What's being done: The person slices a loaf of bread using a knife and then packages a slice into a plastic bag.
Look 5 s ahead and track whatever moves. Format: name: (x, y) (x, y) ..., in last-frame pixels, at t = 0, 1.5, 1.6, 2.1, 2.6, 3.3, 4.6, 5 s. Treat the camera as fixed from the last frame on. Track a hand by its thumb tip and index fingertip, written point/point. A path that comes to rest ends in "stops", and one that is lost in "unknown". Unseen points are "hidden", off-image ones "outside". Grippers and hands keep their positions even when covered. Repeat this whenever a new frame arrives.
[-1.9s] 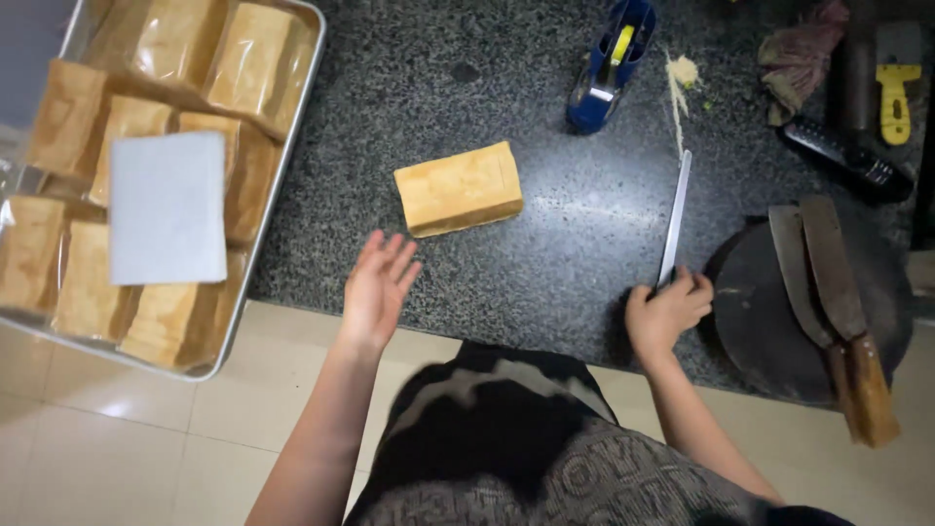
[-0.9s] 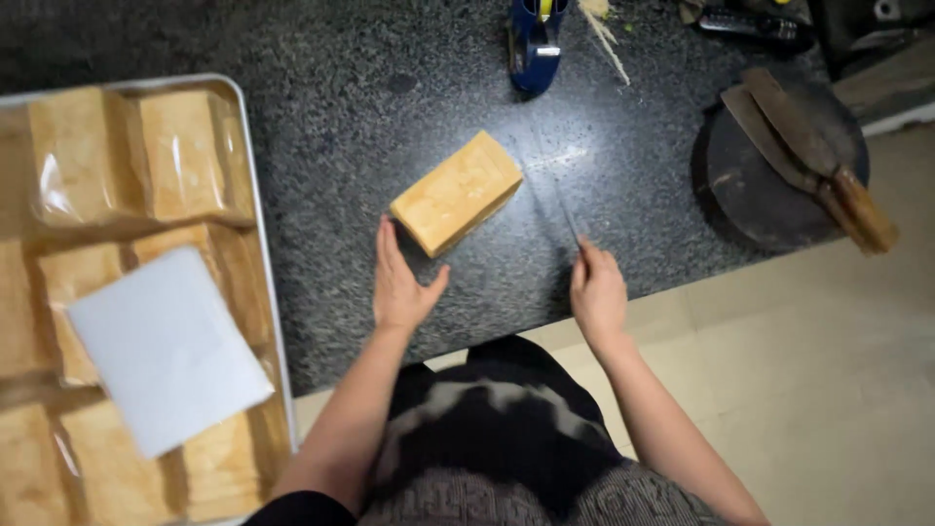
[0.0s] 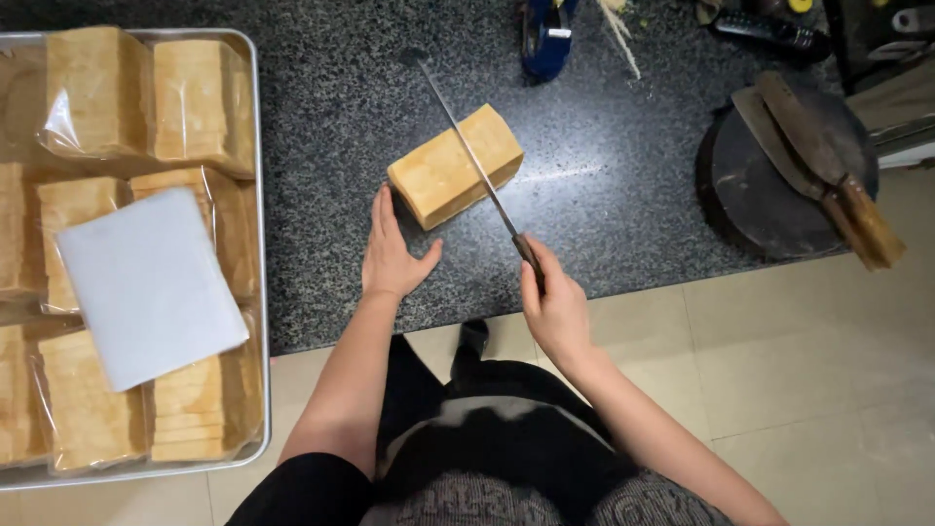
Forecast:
long bread knife with dark handle: (484, 178) (469, 187) (469, 186) (471, 193) (456, 176) (458, 197) (470, 223) (437, 170)
left hand: (439, 243)/(381, 186) (450, 199)/(424, 132) (450, 198)/(423, 132) (450, 195)/(422, 132) (448, 200)/(420, 134) (442, 201)/(417, 138) (429, 221)/(360, 158) (427, 226)/(389, 171)
right hand: (525, 266)/(530, 237) (510, 262)/(509, 237) (513, 262)/(512, 237) (515, 272)/(516, 247) (496, 249)/(493, 224) (500, 278)/(501, 255) (510, 304)/(510, 279) (474, 242)/(474, 216)

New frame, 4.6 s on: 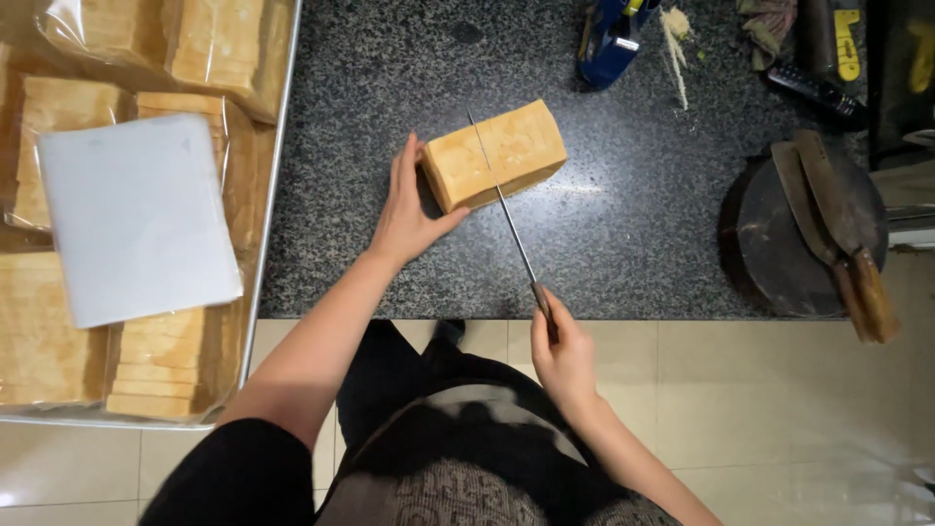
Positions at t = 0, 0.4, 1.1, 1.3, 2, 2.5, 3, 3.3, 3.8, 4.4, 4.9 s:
long bread knife with dark handle: (511, 224) (488, 162) (486, 151) (501, 199) (497, 185) (483, 150) (500, 198) (485, 153) (499, 191) (509, 220) (505, 207)
left hand: (465, 213)/(408, 134) (460, 217)/(435, 154) (462, 216)/(434, 155) (459, 217)/(432, 154) stops
right hand: (536, 314)/(540, 288) (511, 244)/(515, 217) (508, 237)/(513, 208) (525, 293)/(531, 264) (522, 276)/(528, 246) (504, 234)/(511, 203) (525, 283)/(532, 256) (506, 234)/(513, 203) (522, 273)/(528, 245) (534, 310)/(541, 280) (529, 297)/(536, 268)

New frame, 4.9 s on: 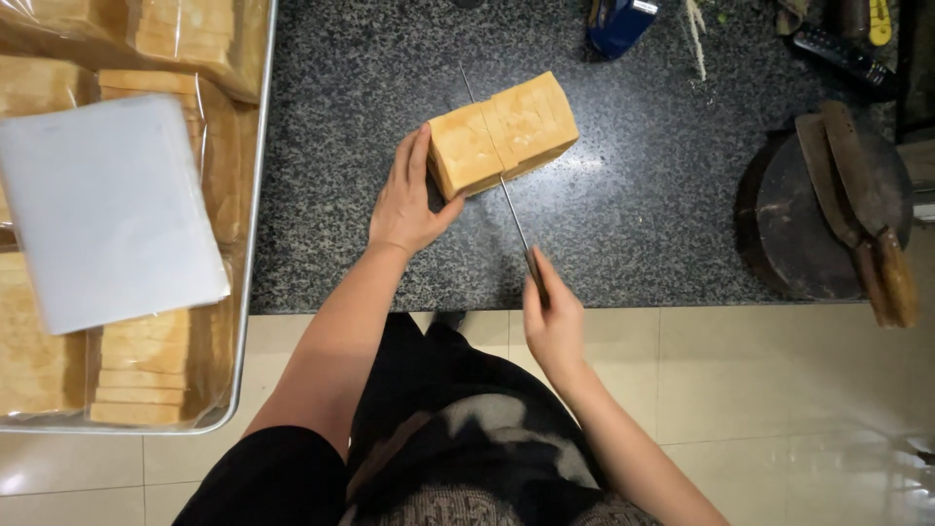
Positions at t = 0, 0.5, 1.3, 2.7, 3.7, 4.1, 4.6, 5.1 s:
long bread knife with dark handle: (505, 186) (490, 133) (498, 160) (497, 151) (520, 227) (498, 153) (507, 193) (512, 205)
right hand: (530, 281)/(537, 251) (512, 221)/(517, 190) (522, 251)/(527, 222) (519, 244)/(525, 214) (539, 310)/(545, 280) (517, 242)/(523, 212) (530, 282)/(537, 252) (534, 294)/(540, 264)

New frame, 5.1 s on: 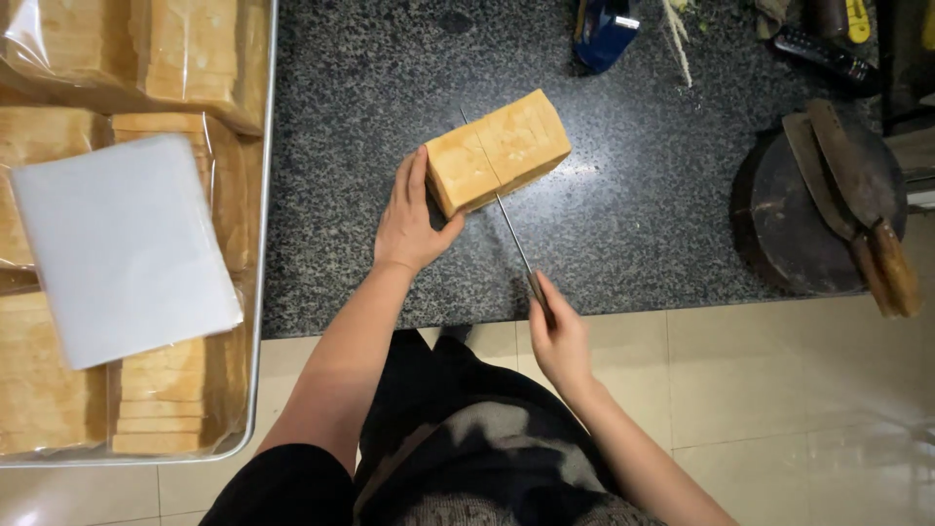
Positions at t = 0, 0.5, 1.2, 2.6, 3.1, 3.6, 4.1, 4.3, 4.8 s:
long bread knife with dark handle: (507, 218) (487, 158) (487, 159) (488, 170) (510, 225) (495, 194) (478, 154) (488, 179) (478, 157)
right hand: (533, 304)/(538, 275) (511, 242)/(516, 215) (511, 242)/(516, 213) (511, 245)/(517, 218) (537, 303)/(542, 274) (522, 275)/(525, 249) (503, 235)/(506, 206) (514, 261)/(514, 231) (504, 238)/(505, 210)

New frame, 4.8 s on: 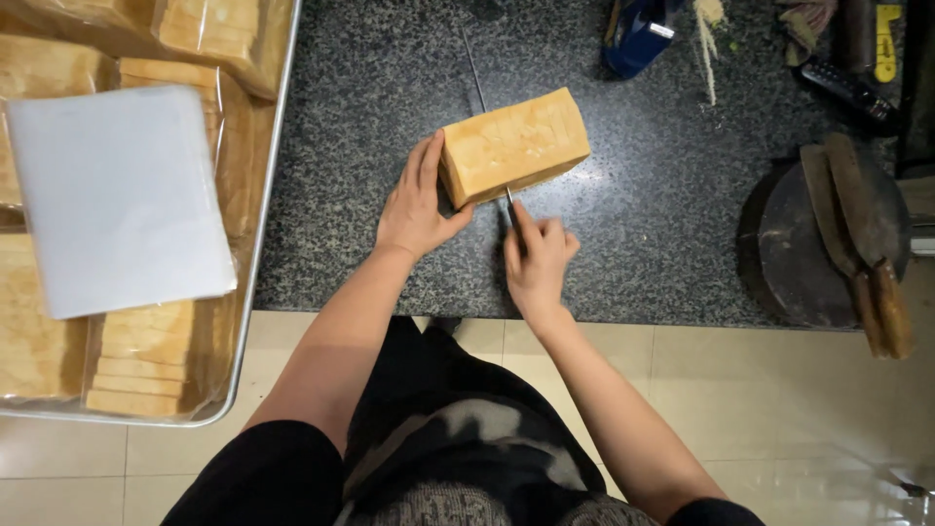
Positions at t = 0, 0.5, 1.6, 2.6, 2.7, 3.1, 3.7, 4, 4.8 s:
long bread knife with dark handle: (495, 148) (509, 197) (502, 174) (512, 215) (504, 183) (516, 158) (596, 172) (540, 139) (509, 186)
left hand: (470, 210)/(435, 132) (468, 210)/(436, 133) (470, 210)/(437, 132) (469, 210)/(438, 134) (470, 210)/(439, 135) (469, 211)/(435, 131) (478, 201)/(411, 125) (491, 187)/(461, 96) (487, 180)/(469, 96)
right hand: (512, 233)/(516, 205) (527, 286)/(533, 260) (520, 258)/(524, 229) (527, 295)/(533, 265) (520, 263)/(525, 236) (534, 261)/(542, 233) (594, 251)/(605, 231) (551, 248)/(563, 218) (531, 273)/(539, 246)

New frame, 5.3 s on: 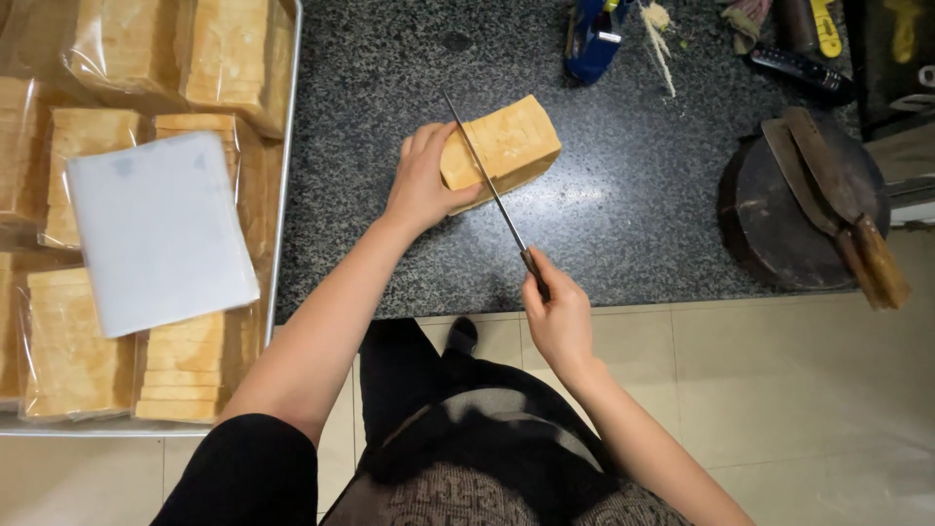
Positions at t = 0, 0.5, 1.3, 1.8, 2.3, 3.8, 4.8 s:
long bread knife with dark handle: (497, 199) (475, 154) (469, 148) (495, 199) (496, 212) (485, 203) (494, 222)
left hand: (477, 192)/(452, 123) (478, 194)/(454, 127) (475, 198)/(452, 128) (476, 198)/(450, 128) (462, 217)/(413, 141) (453, 223)/(416, 159) (454, 222)/(414, 157)
right hand: (528, 276)/(533, 249) (502, 229)/(504, 206) (497, 217)/(499, 195) (521, 267)/(524, 245) (524, 291)/(529, 266) (516, 282)/(522, 256) (524, 299)/(528, 272)

